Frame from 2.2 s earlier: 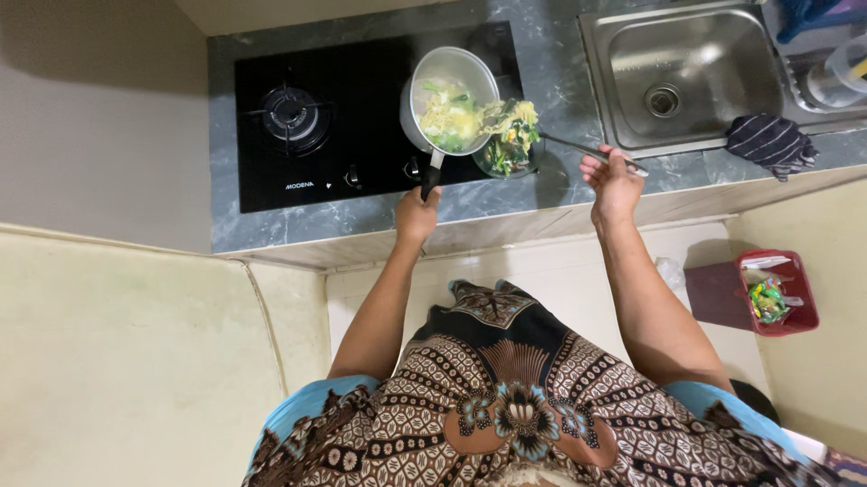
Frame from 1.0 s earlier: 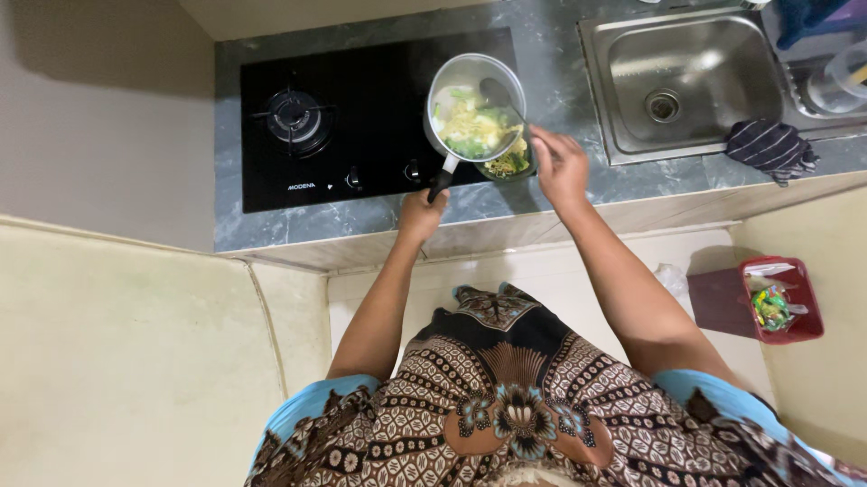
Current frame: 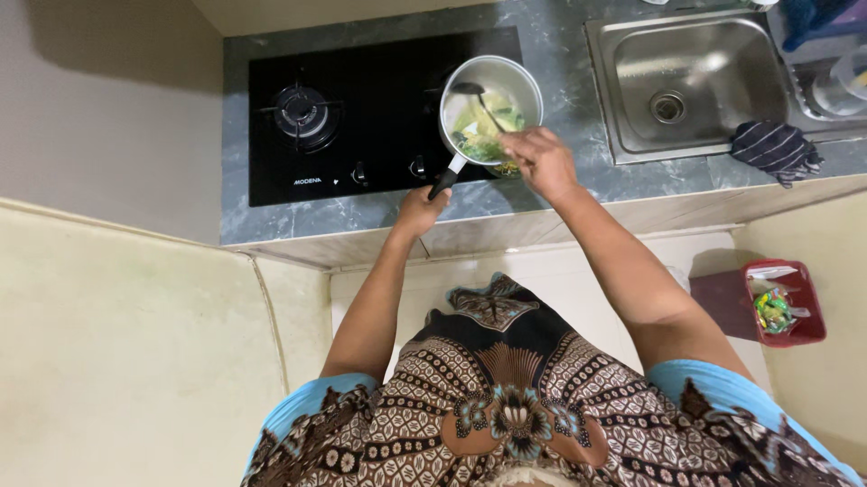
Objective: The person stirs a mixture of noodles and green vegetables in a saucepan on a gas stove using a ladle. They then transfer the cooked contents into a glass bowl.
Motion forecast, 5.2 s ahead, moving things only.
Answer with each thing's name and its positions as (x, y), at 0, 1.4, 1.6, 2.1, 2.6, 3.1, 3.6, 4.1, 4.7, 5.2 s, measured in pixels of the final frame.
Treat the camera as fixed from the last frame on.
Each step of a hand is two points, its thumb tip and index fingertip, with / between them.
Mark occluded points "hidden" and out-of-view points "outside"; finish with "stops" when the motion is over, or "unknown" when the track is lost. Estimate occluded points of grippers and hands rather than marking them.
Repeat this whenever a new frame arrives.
metal saucepan with black handle: (490, 111) (479, 108) (478, 111) (477, 108) (466, 102) (453, 102) (453, 102) (453, 104) (468, 108) (476, 110)
dark long-handled ladle: (493, 119) (507, 139) (508, 141) (516, 140) (535, 127) (570, 132) (557, 149) (537, 147) (512, 116) (487, 155)
left hand: (449, 191)/(443, 204) (446, 187)/(440, 198) (446, 190)/(439, 200) (444, 190)/(438, 200) (439, 186)/(435, 198) (434, 185)/(428, 199) (432, 186)/(425, 197) (431, 187)/(423, 200) (433, 191)/(427, 204) (431, 196)/(427, 205)
right hand: (507, 152)/(501, 138) (531, 145)/(525, 141) (533, 137)/(525, 137) (547, 133)/(534, 135) (579, 120)/(564, 122) (618, 132)/(602, 132) (586, 143)/(577, 144) (544, 174)/(541, 166) (539, 140)/(533, 130) (517, 182)/(508, 172)

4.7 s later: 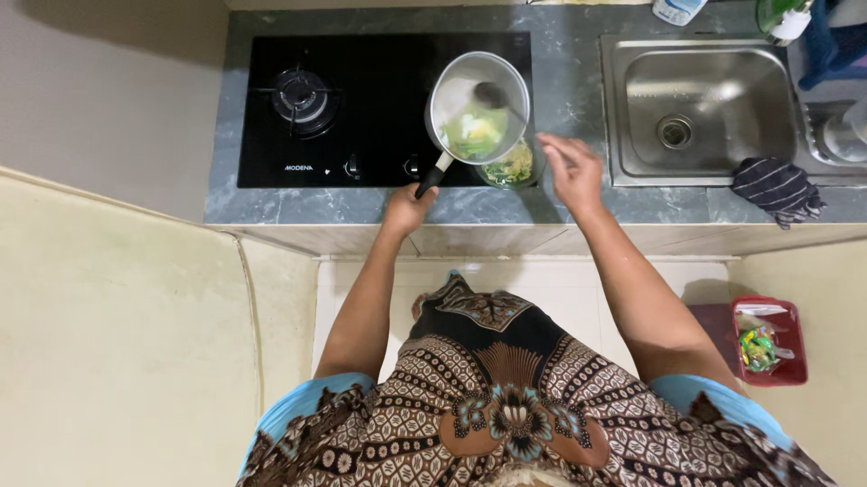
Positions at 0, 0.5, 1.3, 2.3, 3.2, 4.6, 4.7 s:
metal saucepan with black handle: (478, 110) (486, 112) (490, 116) (496, 115) (494, 80) (502, 104) (507, 107)
dark long-handled ladle: (523, 122) (495, 159) (496, 138) (525, 147) (602, 123) (544, 111) (550, 114)
left hand: (435, 190)/(429, 202) (434, 195)/(428, 203) (433, 197)/(427, 205) (440, 194)/(433, 204) (460, 162)/(452, 171) (447, 186)/(438, 193) (448, 186)/(440, 194)
right hand: (547, 148)/(543, 138) (522, 188)/(514, 177) (519, 170)/(506, 155) (567, 141)/(557, 142) (644, 116)/(632, 116) (564, 132)/(560, 123) (576, 129)/(572, 120)

